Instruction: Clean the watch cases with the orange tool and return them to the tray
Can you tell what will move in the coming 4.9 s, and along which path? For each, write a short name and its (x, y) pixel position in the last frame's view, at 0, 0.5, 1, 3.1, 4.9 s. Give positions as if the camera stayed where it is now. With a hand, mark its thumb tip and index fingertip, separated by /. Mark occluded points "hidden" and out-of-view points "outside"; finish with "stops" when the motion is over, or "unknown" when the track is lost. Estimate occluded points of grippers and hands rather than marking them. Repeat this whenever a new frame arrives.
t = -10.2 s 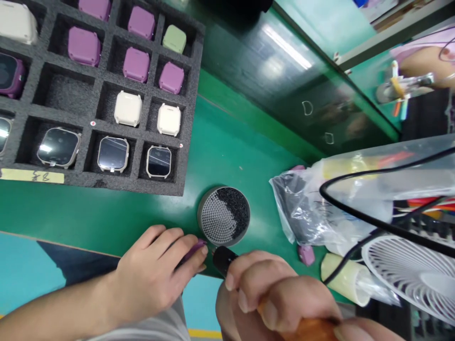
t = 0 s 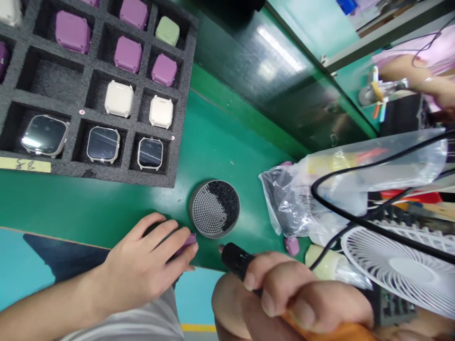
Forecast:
orange electric screwdriver: hidden (293, 310) hidden hidden outside
left hand: (189, 261)/(194, 247) (190, 259)/(196, 244) (191, 260)/(196, 245) (190, 259)/(196, 241) (124, 94)/(108, 85)

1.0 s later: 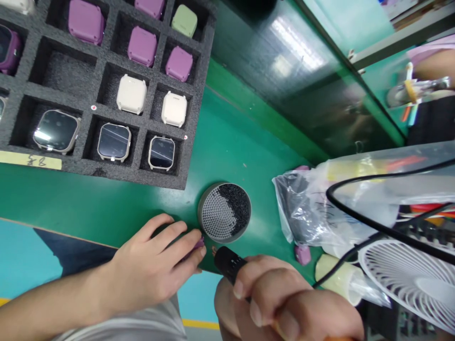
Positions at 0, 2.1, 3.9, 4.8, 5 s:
purple watch case: (195, 246) (197, 244) hidden (51, 67) (51, 67)
white watch case: (132, 94) (132, 94) (130, 93) (181, 240) (184, 240)
left hand: (198, 263)/(204, 249) (197, 263)/(204, 245) (137, 88)/(119, 79) (181, 250)/(185, 241) (185, 249)/(192, 242)

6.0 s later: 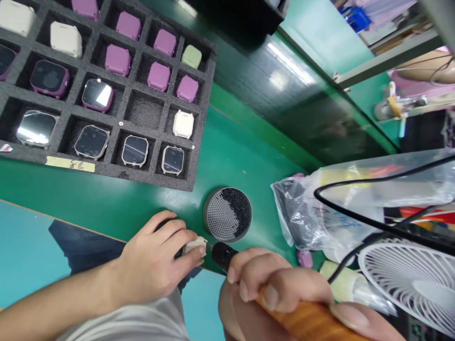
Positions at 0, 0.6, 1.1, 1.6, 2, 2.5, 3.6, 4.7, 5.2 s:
orange electric screwdriver: (313, 320) (298, 319) outside (391, 334) outside (332, 338) (315, 321) outside outside
white watch case: (195, 246) (194, 248) (189, 238) (192, 238) (194, 244) (194, 246) (195, 245) (189, 246) (189, 242)
left hand: (198, 257)/(203, 250) (198, 255)/(203, 249) (179, 252)/(203, 246) (198, 255)/(203, 241) (196, 259)/(204, 250) (198, 263)/(205, 251) (197, 264)/(204, 250) (186, 263)/(203, 247) (193, 251)/(203, 248)
right hand: outside/(357, 328) (325, 315)/(252, 300) outside/(398, 313) outside/(369, 290) outside/(409, 332) outside/(355, 340) outside/(342, 322) unknown

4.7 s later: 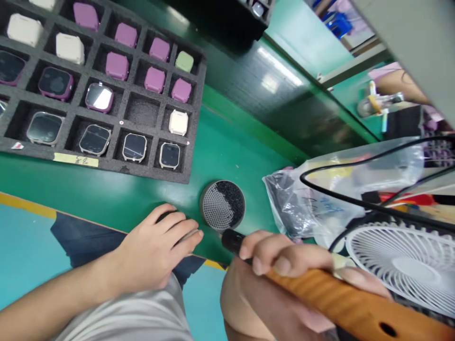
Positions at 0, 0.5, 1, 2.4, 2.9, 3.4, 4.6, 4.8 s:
orange electric screwdriver: (341, 303) (359, 291) (358, 291) (300, 283) (291, 288) (280, 285) (352, 286) (354, 291)
white watch case: (188, 237) (192, 232) stops
left hand: (185, 251)/(200, 235) (192, 240)/(201, 236) (191, 240)/(201, 235) (196, 245)/(201, 238) (195, 245)/(201, 238) (193, 242)/(199, 239) (197, 246)/(202, 235) (193, 247)/(202, 238)
right hand: outside/(342, 270) (392, 333)/(338, 255) (377, 327)/(334, 254) (329, 301)/(315, 271) (324, 291)/(278, 271) (300, 288)/(252, 263) outside/(327, 251) outside/(336, 257)

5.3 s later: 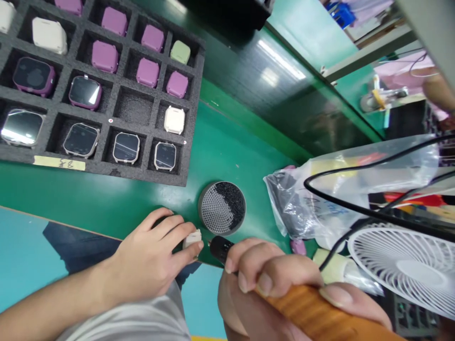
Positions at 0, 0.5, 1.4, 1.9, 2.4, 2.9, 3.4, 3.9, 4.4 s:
orange electric screwdriver: (316, 314) (301, 305) (339, 327) outside outside (420, 340) (394, 319) outside (333, 335)
white watch case: (192, 240) (191, 239) (168, 241) (129, 106) (131, 107) stops
white watch case: (174, 119) (174, 119) (174, 119) (174, 119) (178, 116) (197, 243) (191, 234) (191, 242) (191, 243)
left hand: (189, 255)/(201, 244) (189, 255)/(201, 244) (171, 240)/(203, 231) (131, 132)/(149, 127) (177, 116)/(171, 95) (188, 241)/(203, 243) (191, 244)/(195, 238) (191, 254)/(201, 247) (190, 255)/(200, 245)
right hand: (353, 330)/(333, 302) (339, 316)/(289, 292) unknown

